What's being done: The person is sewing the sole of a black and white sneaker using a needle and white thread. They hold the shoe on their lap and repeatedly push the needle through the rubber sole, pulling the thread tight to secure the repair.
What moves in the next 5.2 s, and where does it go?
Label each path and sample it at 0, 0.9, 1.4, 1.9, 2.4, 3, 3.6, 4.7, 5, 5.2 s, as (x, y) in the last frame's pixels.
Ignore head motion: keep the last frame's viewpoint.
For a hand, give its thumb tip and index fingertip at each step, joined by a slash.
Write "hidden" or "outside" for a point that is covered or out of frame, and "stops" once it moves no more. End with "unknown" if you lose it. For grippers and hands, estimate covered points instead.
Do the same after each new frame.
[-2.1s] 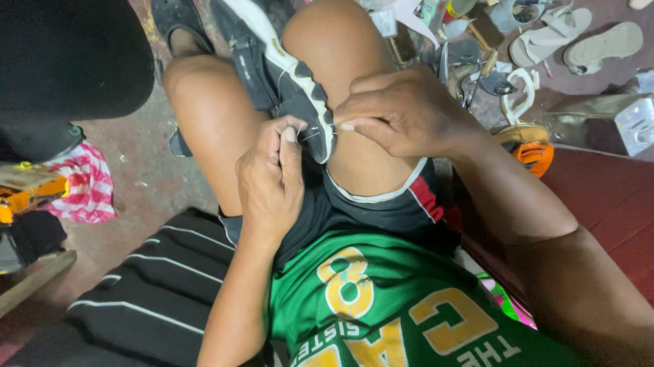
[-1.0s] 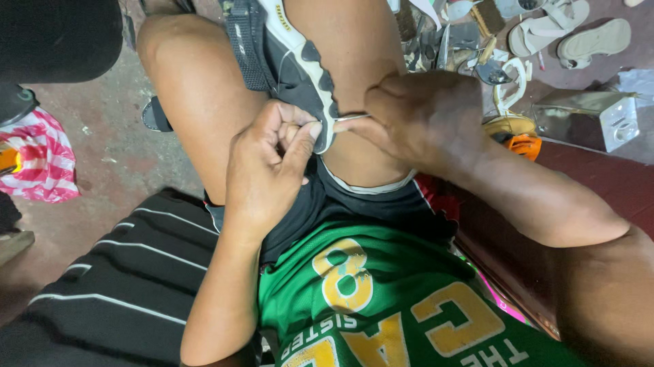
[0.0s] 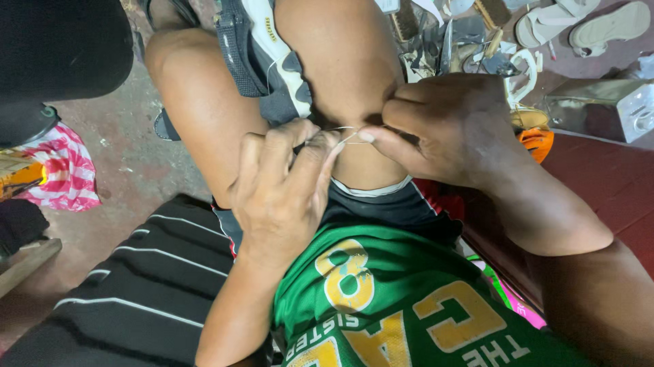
black and white sandal-style sneaker: (271, 59) (246, 60) (250, 58) (264, 47) (272, 68) (259, 73) (259, 64) (255, 69) (255, 65) (260, 62)
wooden-handled sewing awl needle: (358, 131) (390, 161) (383, 113) (391, 121) (401, 131) (353, 125) (348, 124) (350, 115) stops
white thread: (345, 135) (338, 154) (327, 141) (331, 146) (348, 132) (296, 135) (253, 145) (297, 130) (296, 126) (275, 120)
left hand: (339, 143)/(330, 131) (303, 157)/(299, 98) (343, 176)/(293, 82) (354, 174)/(298, 69) (265, 160)/(256, 131) (284, 151)/(280, 147) (180, 142)/(169, 190) (296, 136)/(285, 126) (282, 136)/(277, 132) (242, 119)/(233, 127)
right hand: (361, 139)/(402, 126) (396, 160)/(394, 165) (357, 109)/(365, 109) (599, 68)/(603, 58) (387, 142)/(369, 102) (323, 148)/(318, 86) (319, 141)/(312, 75) (309, 150)/(312, 60) (309, 146)/(306, 61) (313, 142)/(305, 59)

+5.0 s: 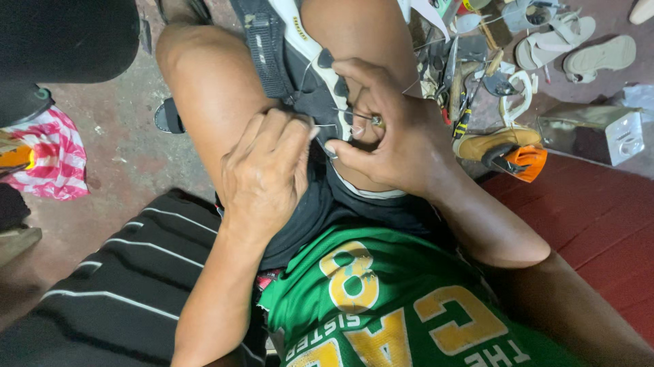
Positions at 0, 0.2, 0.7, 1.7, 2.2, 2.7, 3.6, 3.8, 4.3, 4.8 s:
black and white sandal-style sneaker: (296, 61) (301, 58) (302, 59) (326, 58) (319, 51) (309, 46) (318, 55) (311, 52) (308, 52) (307, 57)
wooden-handled sewing awl needle: (375, 120) (375, 120) (389, 116) (447, 85) (430, 128) (395, 77) (378, 135) (373, 133) (370, 125) (367, 124)
white thread: (323, 125) (303, 117) (319, 127) (339, 140) (378, 119) (340, 133) (394, 102) (392, 101) (390, 100) (330, 133)
left hand: (308, 135)/(303, 129) (270, 114)/(261, 121) (325, 135)/(304, 119) (350, 156)/(310, 137) (347, 148)/(313, 125) (354, 146)/(313, 140) (337, 127)/(310, 126) (337, 122)/(309, 125) (337, 126)/(312, 123) (332, 120)/(309, 123)
right hand: (331, 147)/(341, 62) (335, 143)/(341, 60) (356, 130)/(372, 96) (430, 86)/(419, 116) (426, 123)/(410, 111) (387, 85)/(384, 108) (395, 144)/(380, 128) (388, 140)/(373, 124) (394, 142)/(375, 121) (380, 128)/(370, 116)

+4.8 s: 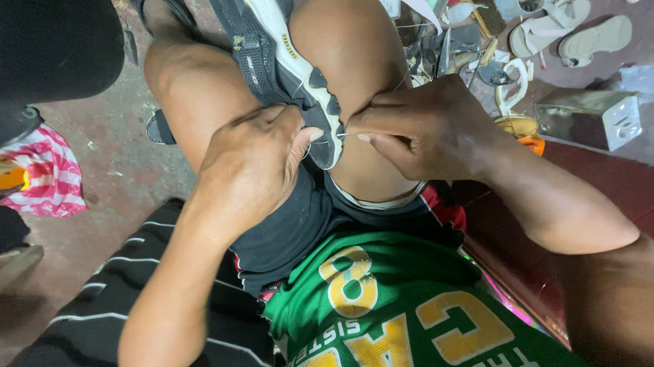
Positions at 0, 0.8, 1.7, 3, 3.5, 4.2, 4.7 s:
black and white sandal-style sneaker: (284, 69) (285, 76) (313, 55) (320, 60) (320, 70) (314, 65) (322, 67)
wooden-handled sewing awl needle: (354, 134) (373, 123) (423, 130) (437, 129) (430, 128) (435, 112) (437, 115)
white thread: (315, 145) (316, 140) (352, 150) hidden (358, 148) (235, 75) (258, 144)
left hand: (316, 132)/(293, 136) (314, 130)/(289, 133) (338, 96)/(318, 89) unknown
right hand: (367, 137)/(355, 125) (346, 135)/(364, 130) (390, 133)/(400, 129) (402, 135)/(409, 132) (396, 132)/(407, 129) (404, 120)/(411, 119) (403, 119)/(410, 118)

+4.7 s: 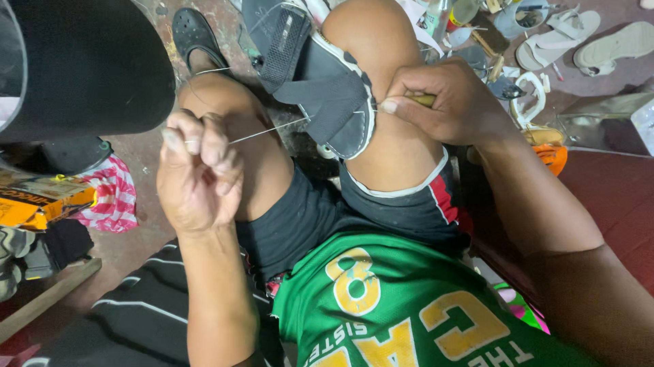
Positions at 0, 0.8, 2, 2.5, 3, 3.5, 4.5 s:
black and white sandal-style sneaker: (309, 67) (298, 72) (316, 91) (318, 90) (317, 93) (291, 93) (295, 85)
wooden-handled sewing awl needle: (417, 101) (415, 105) (403, 110) (400, 97) (409, 96) (376, 119) (357, 127)
white thread: (264, 131) (225, 60) (268, 166) (267, 151) (279, 157) (319, 131) (377, 96)
left hand: (221, 129)/(231, 136) (307, 113)/(310, 105) (151, 179)/(161, 188) (242, 161)/(240, 169) (220, 156)/(243, 161) (310, 129)/(311, 122) (319, 144)/(312, 149)
right hand: (387, 108)/(395, 108) (392, 115)/(382, 106) (413, 109)/(407, 108) (412, 95)/(408, 98) (419, 89)/(415, 97) (383, 120)/(374, 116) (379, 126)/(366, 121)

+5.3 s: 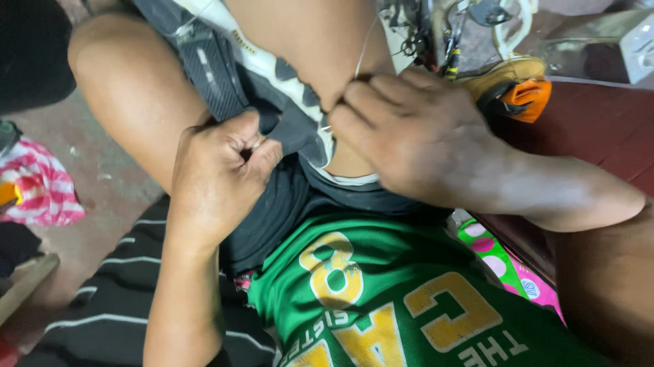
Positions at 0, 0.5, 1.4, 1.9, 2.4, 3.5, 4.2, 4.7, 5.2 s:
black and white sandal-style sneaker: (247, 73) (255, 78) (246, 87) (248, 76) (235, 84) (251, 99) (283, 81) (266, 82) (258, 82)
wooden-handled sewing awl needle: (329, 127) (363, 122) (374, 159) (393, 153) hidden (386, 120) (417, 112) (390, 119) (386, 122)
white thread: (363, 53) (342, 129) (313, 158) (352, 165) (353, 121) (361, 125) (306, 154) (225, 158) (176, 181)
left hand: (277, 143)/(248, 154) (280, 138)/(263, 150) (293, 178)/(283, 156) (361, 180)/(330, 107) (362, 184)/(304, 102) (259, 159)/(249, 129) (309, 167)/(286, 187) (89, 187)/(90, 210) (272, 158)/(256, 145)
right hand: (361, 136)/(350, 119) (361, 137)/(429, 114) (332, 181)/(344, 163) (364, 164)/(366, 150) (644, 0)/outside (349, 150)/(347, 85) (370, 140)/(370, 75) (348, 147)/(346, 82) (347, 144)/(341, 95)

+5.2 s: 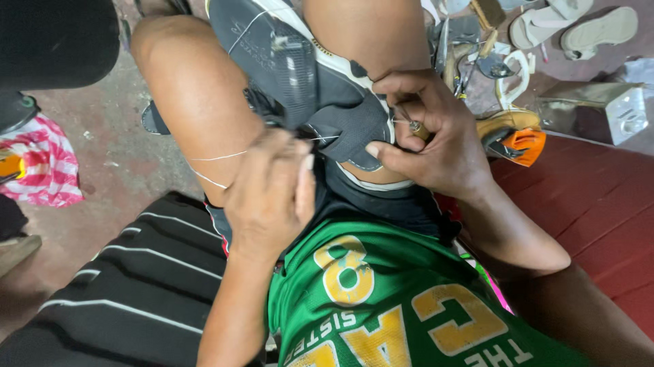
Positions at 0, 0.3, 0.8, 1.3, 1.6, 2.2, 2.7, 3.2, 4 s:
black and white sandal-style sneaker: (305, 80) (310, 78) (298, 84) (311, 76) (304, 75) (301, 81) (299, 79) (293, 85) (289, 85)
wooden-handled sewing awl needle: (417, 128) (422, 127) (424, 159) (401, 138) (399, 133) (412, 120) (422, 128) (382, 155) (380, 159)
white thread: (220, 159) (225, 157) (231, 156) (309, 161) (234, 135) (221, 153) (253, 143) (242, 144) (238, 147)
left hand: (310, 150)/(299, 134) (326, 150)/(307, 149) (323, 138)/(300, 149) (292, 142)/(285, 151) (318, 148)/(312, 140) (325, 159)/(294, 162) (363, 180)/(329, 158) (330, 171)/(322, 169) (335, 171)/(323, 155)
right hand: (376, 146)/(380, 99) (376, 151)/(384, 90) (389, 206)/(395, 101) (356, 167)/(381, 99) (361, 179)/(383, 103) (398, 136)/(398, 153) (429, 127)/(417, 146) (411, 162)/(390, 148) (410, 169)/(385, 148)

